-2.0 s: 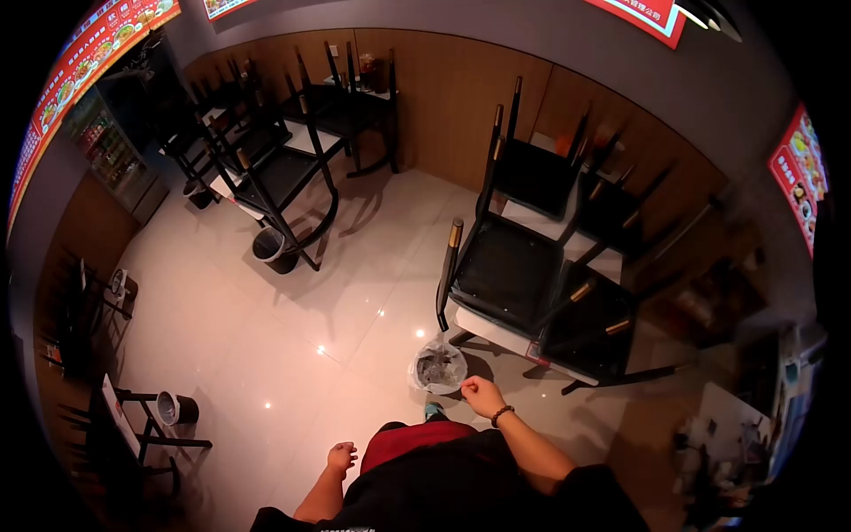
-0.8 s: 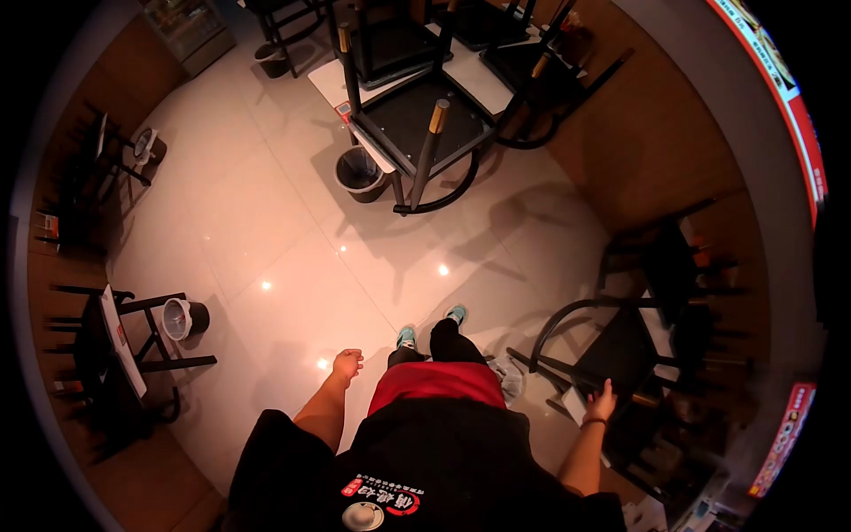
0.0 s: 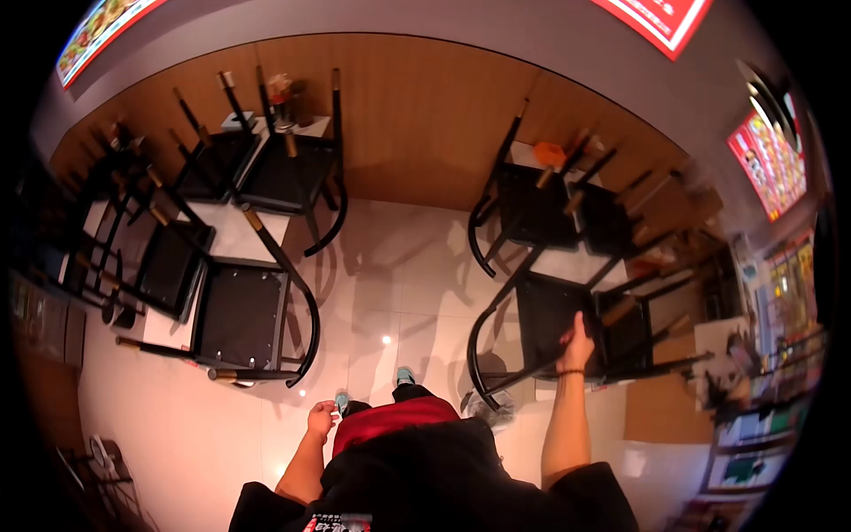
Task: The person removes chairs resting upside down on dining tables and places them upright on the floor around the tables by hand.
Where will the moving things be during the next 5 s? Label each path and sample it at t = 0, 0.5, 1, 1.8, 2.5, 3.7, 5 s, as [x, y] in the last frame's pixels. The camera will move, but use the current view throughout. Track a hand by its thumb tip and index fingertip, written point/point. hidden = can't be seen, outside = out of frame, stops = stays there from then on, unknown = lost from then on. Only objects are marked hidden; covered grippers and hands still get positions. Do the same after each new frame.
black chair with gold-tipped legs: [552, 323] [483, 333] [430, 400] [423, 384] [412, 373] [474, 328] [501, 327]
left hand: [332, 405]/[334, 403] [309, 398]/[303, 385] [293, 407]/[266, 387] [306, 437]/[301, 425] [334, 435]/[333, 424] [500, 315]/[494, 305] [513, 289]/[499, 294]
right hand: [580, 313]/[573, 331] [570, 332]/[554, 354] [509, 351]/[501, 371] [498, 308]/[498, 315] [466, 297]/[466, 303] [494, 462]/[488, 463] [435, 455]/[429, 461]

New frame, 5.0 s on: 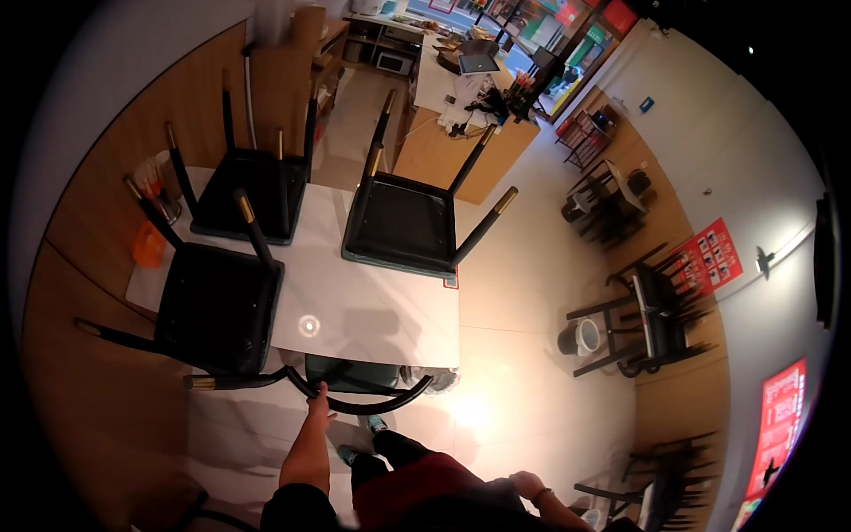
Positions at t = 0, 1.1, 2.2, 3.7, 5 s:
black chair with gold-tipped legs: [219, 306] [213, 306] [220, 377] [221, 440] [208, 354]
left hand: [322, 385]/[323, 395] [237, 366]/[234, 367] [137, 421]/[154, 443] [186, 511]/[191, 514] outside
right hand: [508, 480]/[510, 479] [435, 415]/[434, 419] [379, 434]/[380, 435] [268, 479]/[277, 478] [184, 355]/[185, 338]

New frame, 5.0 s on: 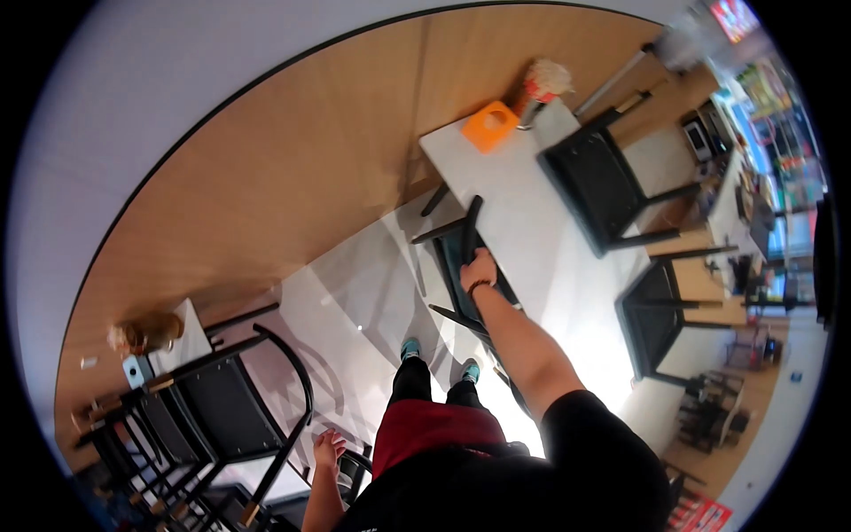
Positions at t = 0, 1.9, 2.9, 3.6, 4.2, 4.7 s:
black chair with gold-tipped legs: [461, 266] [488, 294] stops
black chair with gold-tipped legs: [652, 317] [652, 317] [664, 320] [727, 293] [754, 265] [765, 255]
left hand: [331, 431]/[334, 430] [628, 434]/[625, 432] [711, 339]/[708, 325] [771, 279]/[768, 286] [782, 240]/[783, 241] [754, 209]/[754, 213]
right hand: [464, 267]/[478, 253] [567, 522]/[563, 522] [718, 381]/[716, 381] [732, 310]/[733, 300] [771, 274]/[775, 262] [791, 270]/[792, 263]

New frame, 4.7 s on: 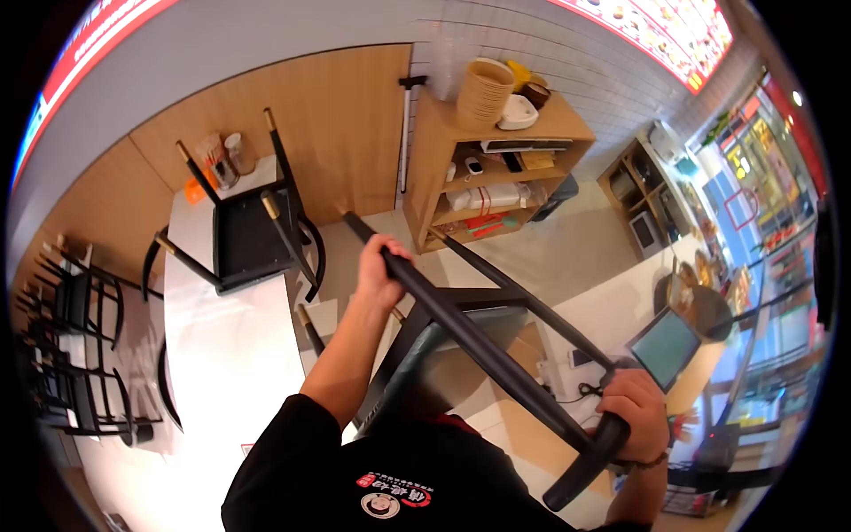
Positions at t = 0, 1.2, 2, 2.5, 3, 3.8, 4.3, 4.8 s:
black chair with gold-tipped legs: [445, 356] [322, 349] [328, 341] [323, 324] [319, 345] [311, 318] stops
black chair with gold-tipped legs: [255, 235] [255, 235] [255, 235] [255, 235] [255, 235] [255, 235] [261, 217] [275, 210]
left hand: [391, 235]/[389, 245] [285, 439]/[289, 436] [317, 430]/[315, 434] [383, 412]/[380, 417] [403, 472]/[402, 477] [306, 240]/[282, 245] [282, 177]/[288, 190] [315, 155]/[318, 168]
right hand: [584, 429]/[606, 408] [344, 324]/[348, 322] [354, 330]/[359, 324] [353, 321]/[358, 313] [330, 329]/[342, 326] [461, 248]/[461, 251] [463, 265]/[462, 270] [463, 255]/[462, 261]

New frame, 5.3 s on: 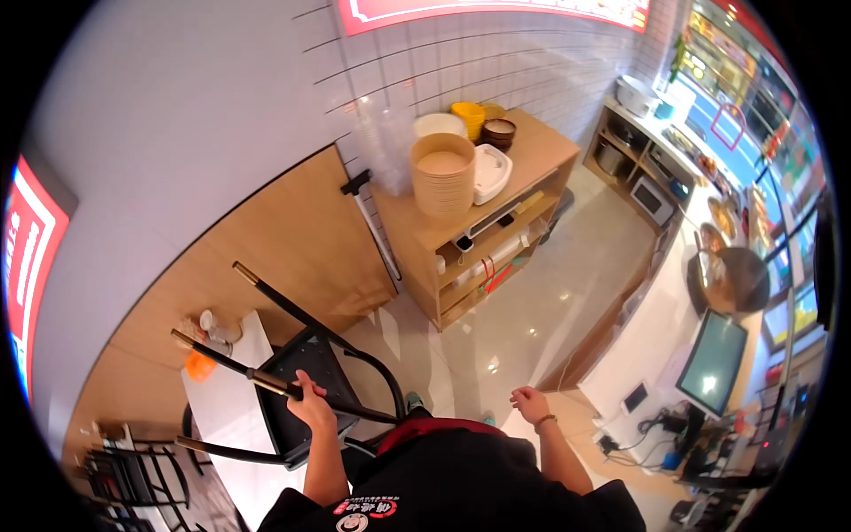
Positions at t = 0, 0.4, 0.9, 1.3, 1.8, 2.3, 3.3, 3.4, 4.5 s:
black chair with gold-tipped legs: [308, 392] [336, 354] [389, 386] [392, 381] [389, 378] [381, 369] [335, 363] [335, 365] [331, 383]
left hand: [296, 370]/[309, 387] [291, 357]/[305, 377] [318, 326]/[333, 347] [305, 314]/[314, 333] [295, 286]/[302, 298] [297, 275]/[300, 278] [282, 392]/[288, 388] [284, 402]/[289, 398] [357, 456]/[363, 456]
right hand: [515, 393]/[514, 395] [519, 403]/[517, 404] [536, 408]/[537, 390] [534, 410]/[532, 389] [529, 393]/[522, 378] [482, 368]/[471, 351] [315, 331]/[327, 316] [314, 332]/[325, 321] [352, 359]/[354, 361]

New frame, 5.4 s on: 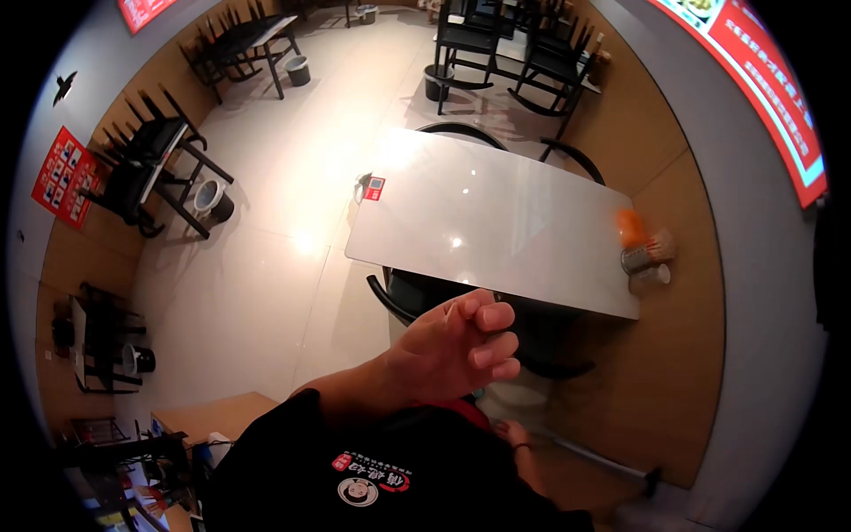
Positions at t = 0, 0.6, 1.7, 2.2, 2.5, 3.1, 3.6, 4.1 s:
left hand: [452, 300]/[470, 308] [251, 324]/[246, 325] [355, 391]/[350, 389] [352, 397]/[348, 396] [353, 391]/[349, 389] [354, 393]/[351, 391] stops
right hand: [508, 420]/[503, 421] [492, 405]/[489, 409] [506, 396]/[505, 396] [498, 405]/[497, 402] stops

